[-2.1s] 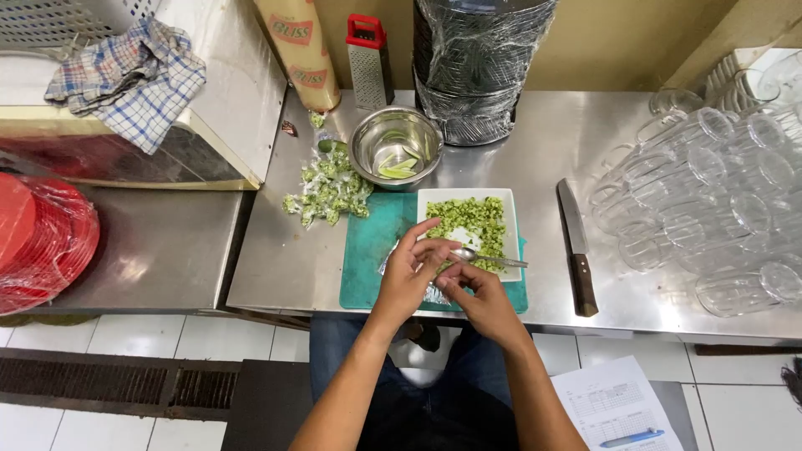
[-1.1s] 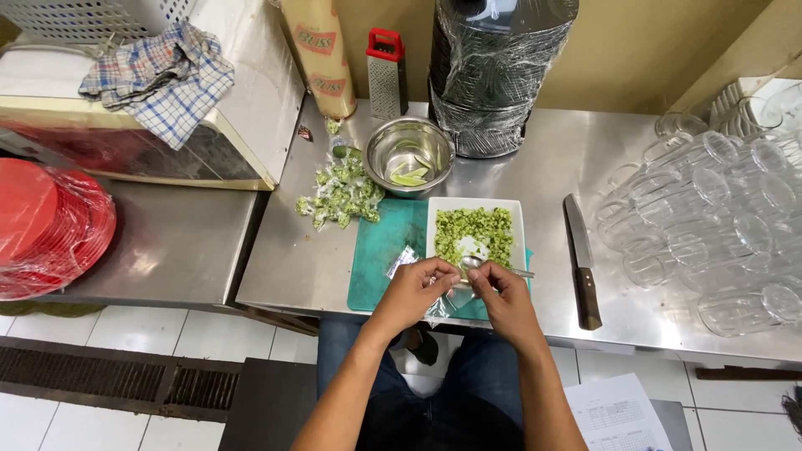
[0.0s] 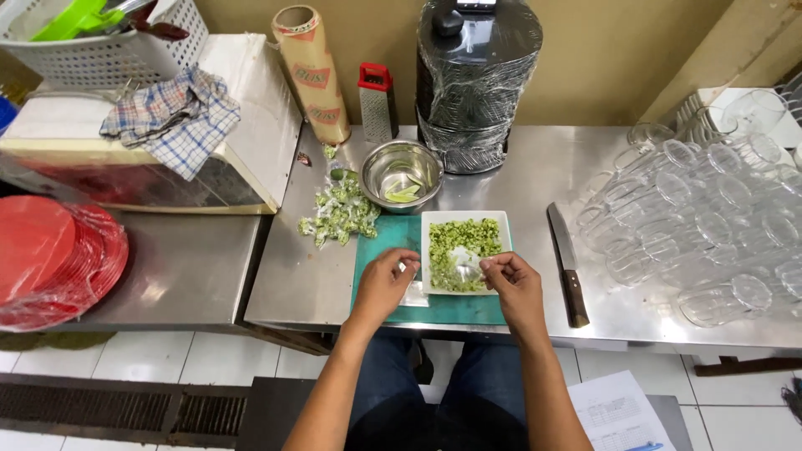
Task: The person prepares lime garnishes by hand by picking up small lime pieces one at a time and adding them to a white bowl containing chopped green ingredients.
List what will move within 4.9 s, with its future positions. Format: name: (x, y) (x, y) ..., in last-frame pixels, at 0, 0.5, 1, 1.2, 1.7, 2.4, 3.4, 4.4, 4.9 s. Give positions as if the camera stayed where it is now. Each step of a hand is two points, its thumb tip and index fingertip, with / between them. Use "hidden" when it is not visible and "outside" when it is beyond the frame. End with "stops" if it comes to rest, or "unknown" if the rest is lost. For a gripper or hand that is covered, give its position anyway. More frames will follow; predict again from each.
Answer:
small clear plastic bag: (466, 267) (454, 272) (458, 277) (457, 273) (454, 264) (458, 260) (448, 259) (460, 247) (459, 250)
left hand: (416, 268)/(419, 258) (453, 270)/(459, 263) (462, 278)/(464, 269) (458, 276)/(462, 265) (445, 256)/(451, 259) (451, 251)/(454, 260) (442, 265)/(444, 246) (459, 255)/(444, 216) (455, 255)/(457, 241)
right hand: (481, 263)/(483, 265) (451, 270)/(454, 265) (458, 274)/(459, 271) (457, 266)/(457, 263) (462, 263)/(460, 264) (470, 266)/(469, 251) (456, 267)/(457, 248) (470, 249)/(474, 242) (464, 251)/(467, 232)

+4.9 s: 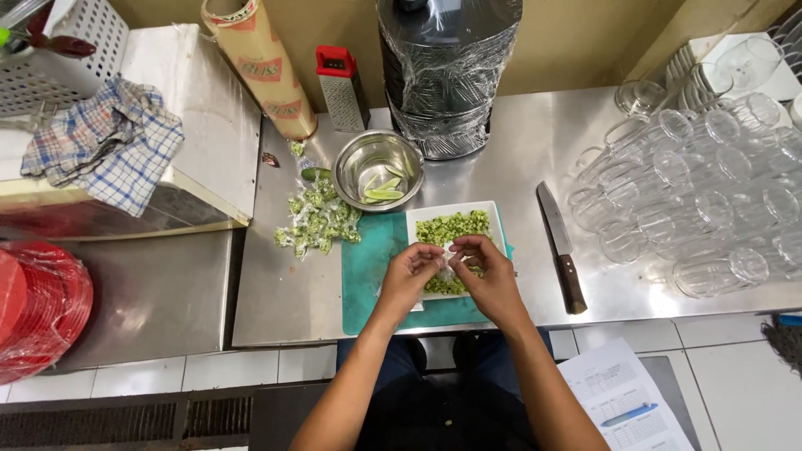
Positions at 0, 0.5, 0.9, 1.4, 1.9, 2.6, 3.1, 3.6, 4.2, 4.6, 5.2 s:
metal spoon: hidden hidden hidden hidden (476, 270) (487, 242) (480, 229) (487, 232) (483, 235) (469, 238) (458, 245)
small clear plastic bag: (447, 259) (449, 258) (453, 259) (448, 260) (436, 261) (428, 260) (427, 260) (427, 257) (434, 256) (444, 261) (444, 264)
left hand: (443, 263)/(444, 248) (449, 269)/(449, 260) (451, 265)/(452, 260) (448, 267)/(448, 257) (433, 256)/(436, 250) (424, 252)/(430, 250) (424, 250)/(430, 247) (426, 250)/(430, 244) (434, 251)/(436, 245) (446, 261)/(443, 249) (449, 262)/(449, 256)
right hand: (453, 262)/(454, 241) (459, 257)/(462, 240) (454, 257)/(456, 255) (463, 267)/(444, 261) (489, 275)/(494, 274) (498, 235)/(488, 236) (476, 230)/(469, 229) (493, 232)/(478, 233) (495, 226)/(481, 233) (470, 230)/(458, 242) (460, 234)/(449, 247)

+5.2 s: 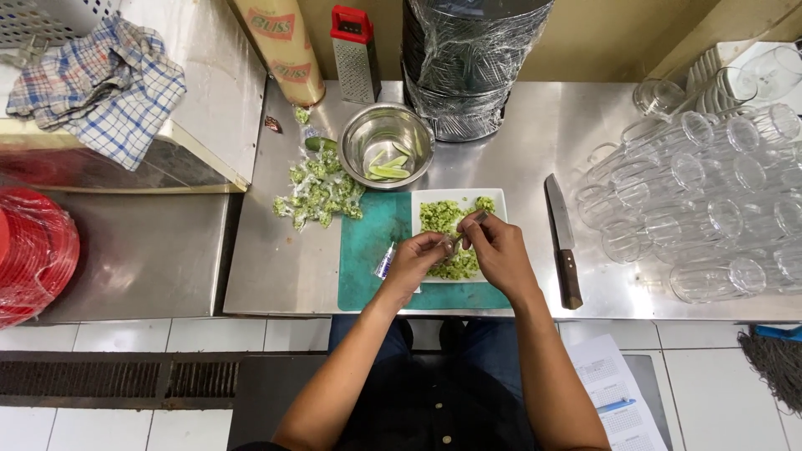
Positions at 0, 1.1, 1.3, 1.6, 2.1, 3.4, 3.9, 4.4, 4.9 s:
metal spoon: (467, 231) (469, 238) (470, 239) (478, 234) (479, 233) (492, 223) (466, 229) (460, 236) (491, 237)
left hand: (454, 247)/(454, 241) (452, 246)/(451, 240) (452, 245)/(453, 242) (446, 243)/(449, 241) (445, 239)/(447, 235) (436, 235)/(442, 227) (440, 238)/(442, 227) (449, 242)/(451, 234) (437, 234)/(447, 233)
right hand: (470, 220)/(457, 232) (473, 223)/(461, 239) (474, 224)/(464, 239) (492, 217)/(478, 230) (495, 219)/(480, 229) (511, 214)/(496, 221) (483, 222)/(469, 228) (470, 224)/(458, 238) (509, 223)/(494, 234)

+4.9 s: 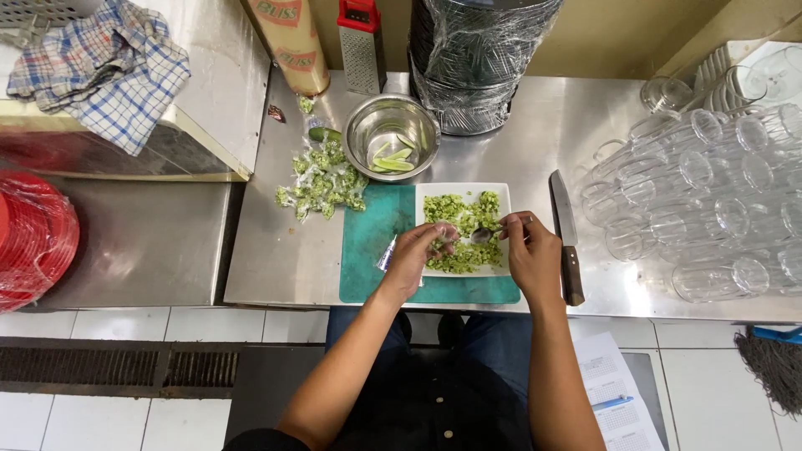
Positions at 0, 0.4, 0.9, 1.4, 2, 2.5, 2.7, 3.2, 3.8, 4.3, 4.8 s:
metal spoon: (497, 231) (495, 244) stops
small clear plastic bag: (446, 239) (441, 240) (450, 237) (457, 240) (453, 241) (461, 237) (461, 238) (467, 234) (470, 238) (468, 242) (457, 243)
left hand: (442, 228)/(452, 227) (444, 232)/(443, 229) (450, 232)/(457, 222) (455, 233)/(452, 233) (459, 235)/(451, 238) (456, 235)/(455, 236) (459, 238)/(457, 237) (456, 238)/(464, 244) (460, 247)/(466, 266) (463, 252)/(470, 262) (451, 245)/(456, 257)
right hand: (515, 217)/(500, 228) (514, 239)/(517, 243) (490, 231)/(490, 227) (470, 229)/(464, 236) (451, 242)/(459, 223) (472, 224)/(462, 226) (467, 227)/(464, 231) (480, 221)/(472, 223) (482, 221)/(474, 221) (467, 228)/(463, 227) (472, 250)/(453, 237)

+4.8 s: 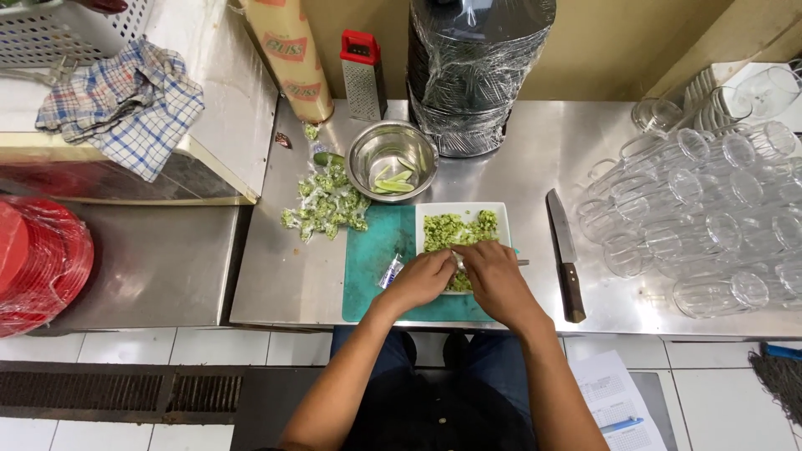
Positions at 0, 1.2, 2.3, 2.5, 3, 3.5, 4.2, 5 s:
left hand: (451, 262)/(456, 273) (467, 244)/(473, 237) (457, 269)/(461, 266) (451, 247)/(456, 246) (454, 251)/(455, 245) (456, 250)/(456, 244) stops
right hand: (471, 266)/(453, 254) (469, 258)/(469, 268) (455, 259)/(459, 267) (459, 248)/(452, 252) (461, 243)/(456, 243) (467, 239)/(465, 242) (457, 250)/(458, 250) (458, 250)/(461, 247)

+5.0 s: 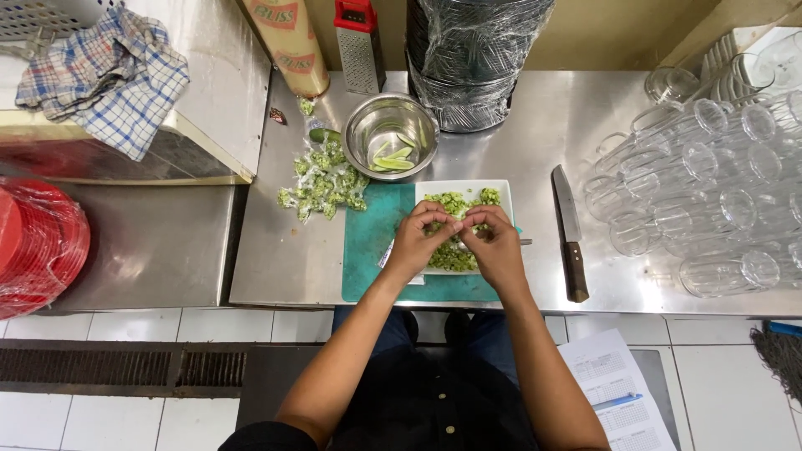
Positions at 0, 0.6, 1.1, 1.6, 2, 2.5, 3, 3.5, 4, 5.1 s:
small clear plastic bag: (457, 231) (459, 230) (461, 232) (409, 234) (323, 204) stops
plastic bag packet with blue label: (387, 254) (387, 254) (387, 254) (387, 254) (387, 254) (400, 250) (404, 256) (396, 260) (387, 258) hidden
small clear plastic bag: hidden hidden hidden hidden hidden hidden hidden (429, 231) (459, 221) (450, 228)
left hand: (458, 223)/(456, 226) (460, 223)/(455, 227) (458, 229)/(470, 226) (413, 232)/(426, 226) (347, 200)/(309, 188) (400, 244)/(395, 238) (417, 248)/(417, 228) (411, 252)/(413, 237) (399, 239)/(405, 233) (445, 220)/(446, 219)
right hand: (460, 229)/(462, 227) (463, 226)/(463, 227) (470, 227)/(469, 229) (478, 223)/(475, 219) (478, 222)/(474, 218) (457, 234)/(451, 232) (421, 237)/(421, 236) (444, 215)/(440, 217) (477, 204)/(469, 201) (458, 217)/(457, 217)

